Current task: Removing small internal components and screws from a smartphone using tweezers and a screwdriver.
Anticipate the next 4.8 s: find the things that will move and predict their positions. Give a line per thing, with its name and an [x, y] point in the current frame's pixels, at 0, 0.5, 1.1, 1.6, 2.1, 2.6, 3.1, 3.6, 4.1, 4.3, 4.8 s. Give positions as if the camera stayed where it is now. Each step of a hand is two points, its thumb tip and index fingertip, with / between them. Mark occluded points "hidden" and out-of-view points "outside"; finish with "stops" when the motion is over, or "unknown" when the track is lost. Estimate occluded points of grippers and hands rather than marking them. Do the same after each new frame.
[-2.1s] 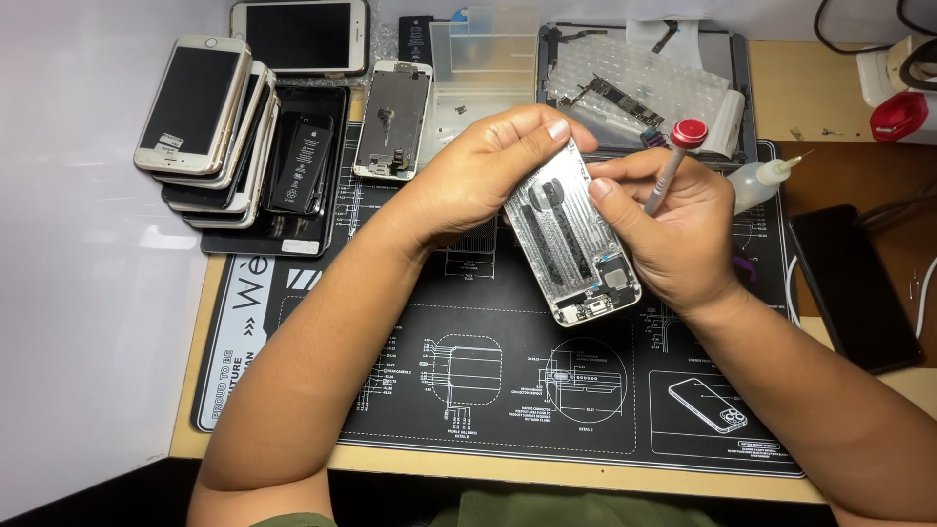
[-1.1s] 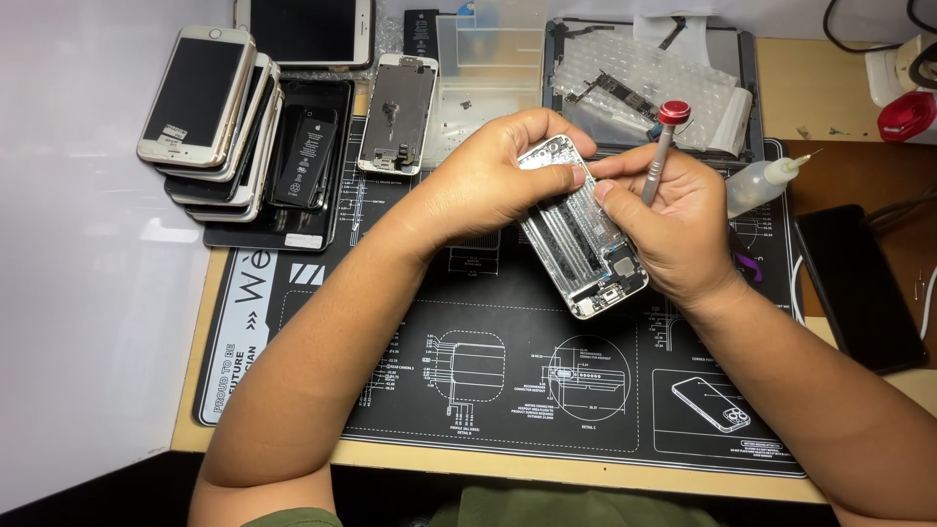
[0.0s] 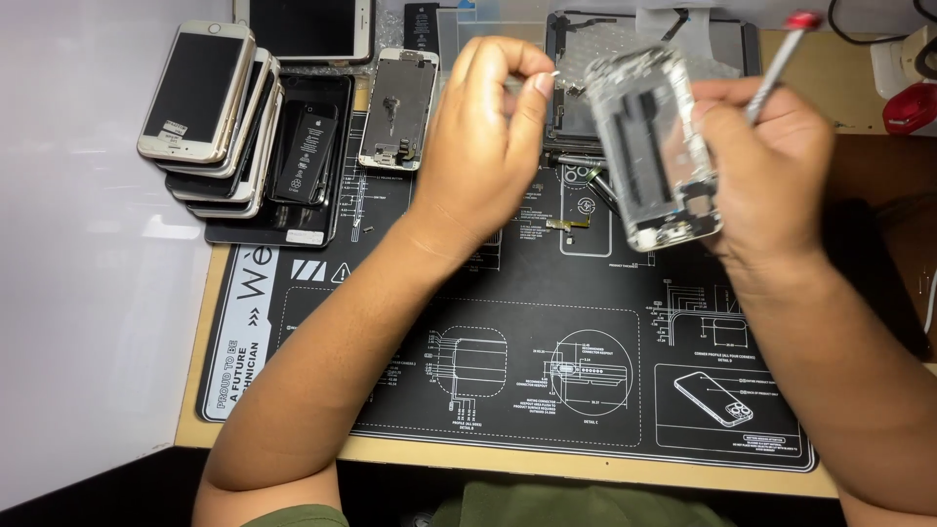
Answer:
open silver phone housing: [653, 146] [658, 141] [646, 147] [604, 283] [570, 312] [564, 315] [558, 314] [549, 314] stops
red-capped silver screwdriver: [772, 76] [788, 68] [769, 74] [628, 198] [596, 239] [623, 186] [663, 172] [647, 265] [622, 263] [620, 261] [609, 260]
left hand: [538, 80]/[540, 77] [581, 179]/[560, 185] [566, 192]/[566, 179] [573, 194]/[567, 193] [511, 281]/[524, 293] [504, 278]/[505, 280] [504, 293]/[515, 275] [518, 288]/[528, 269] [564, 267]/[557, 267] stops
right hand: [702, 109]/[695, 93] [706, 98]/[705, 91] [692, 103]/[691, 95] [604, 239]/[587, 235] [578, 272]/[604, 277] [621, 200]/[605, 227] [621, 195]/[635, 143] [625, 278]/[689, 255] [602, 273]/[658, 238] [598, 272]/[650, 234] [589, 272]/[632, 231]

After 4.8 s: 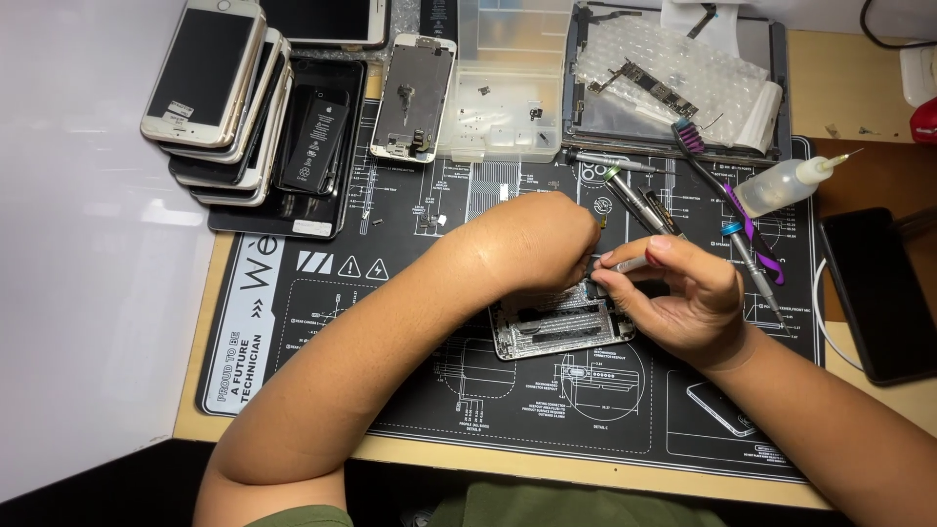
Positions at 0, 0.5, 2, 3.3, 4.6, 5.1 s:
left hand: [577, 263]/[568, 261] [569, 348]/[566, 277] [558, 300]/[558, 255] [529, 276]/[535, 270] [553, 267]/[538, 254] [553, 265]/[538, 252]
right hand: [606, 274]/[655, 234] [600, 263]/[648, 216] [606, 267]/[635, 237] [606, 271]/[651, 216] [609, 267]/[657, 215] [622, 271]/[680, 215]

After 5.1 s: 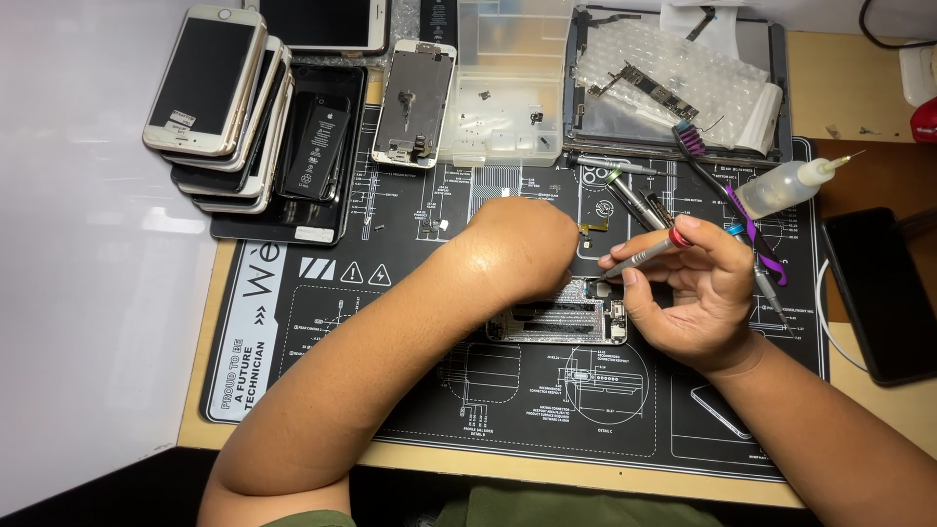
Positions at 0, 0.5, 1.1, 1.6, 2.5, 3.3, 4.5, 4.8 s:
red-capped silver screwdriver: [641, 256] [697, 204] [686, 209] [669, 237] [715, 212] [681, 206] [720, 210] [720, 212]
green-capped silver screwdriver: [637, 208] [637, 208] [637, 208] [637, 208] [637, 208] [644, 207] [700, 205] [699, 205]
black labelled tweezers: [659, 209] [659, 209] [659, 209] [659, 209] [659, 209] hidden [702, 225] [707, 228]
left hand: [556, 268]/[541, 255] [536, 264]/[541, 271] [539, 258]/[541, 268] [555, 266]/[545, 266] [548, 265]/[541, 270] [564, 273]/[540, 264] stops
right hand: [626, 274]/[684, 218] [679, 210]/[757, 166] [670, 220]/[752, 159] [649, 244]/[646, 234] [683, 221]/[692, 228] [675, 236]/[700, 239] [711, 257]/[743, 248] [706, 239]/[746, 253]

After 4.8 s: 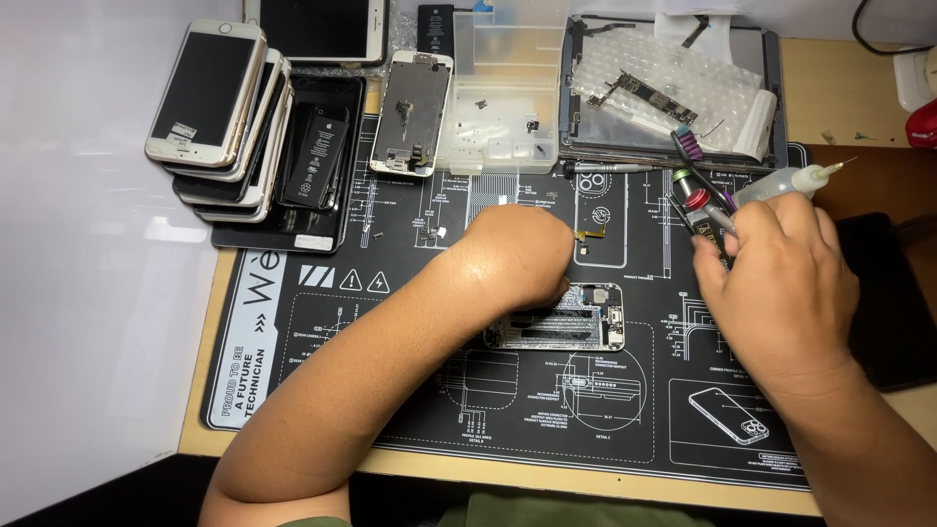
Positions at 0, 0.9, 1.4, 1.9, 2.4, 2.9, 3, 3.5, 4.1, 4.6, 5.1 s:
red-capped silver screwdriver: [719, 218] [697, 228] [639, 285] [644, 279] [689, 217] [700, 202] [696, 198] [688, 200] [669, 234] [688, 229] [712, 248]
green-capped silver screwdriver: [697, 212] [686, 188] stops
right hand: [706, 245]/[745, 258] [668, 239]/[714, 198] [614, 297]/[663, 253] [618, 289]/[676, 240] [667, 236]/[732, 182] [685, 215]/[748, 180] [683, 211]/[739, 173] [668, 211]/[674, 202] [647, 236]/[652, 225] [662, 227]/[666, 218] [664, 252]/[753, 199]

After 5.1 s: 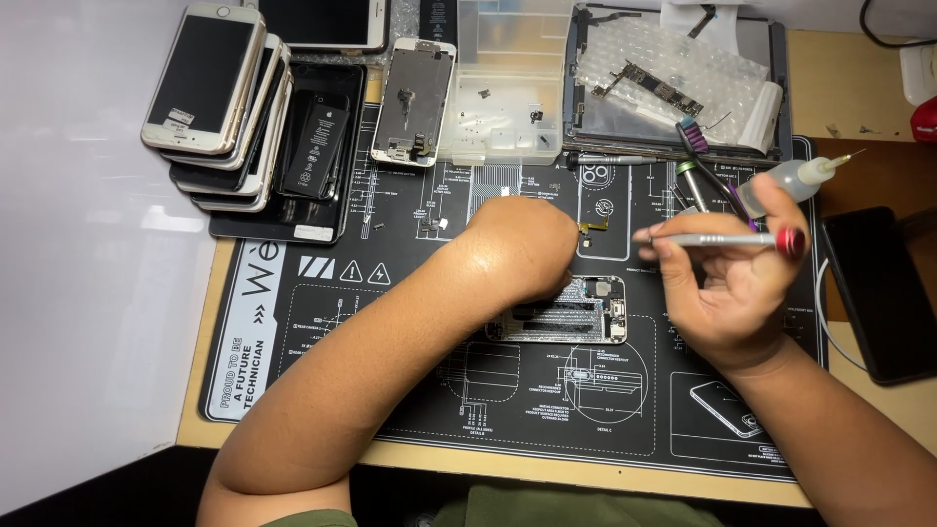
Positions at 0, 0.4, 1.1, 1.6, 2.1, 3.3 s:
red-capped silver screwdriver: [714, 240] [644, 274] [629, 281] [632, 276] [620, 281] [630, 277]
right hand: [665, 244]/[757, 190] [621, 291]/[682, 228] [612, 295]/[645, 246] [615, 293]/[650, 236] [606, 290]/[618, 250] [614, 290]/[643, 245]

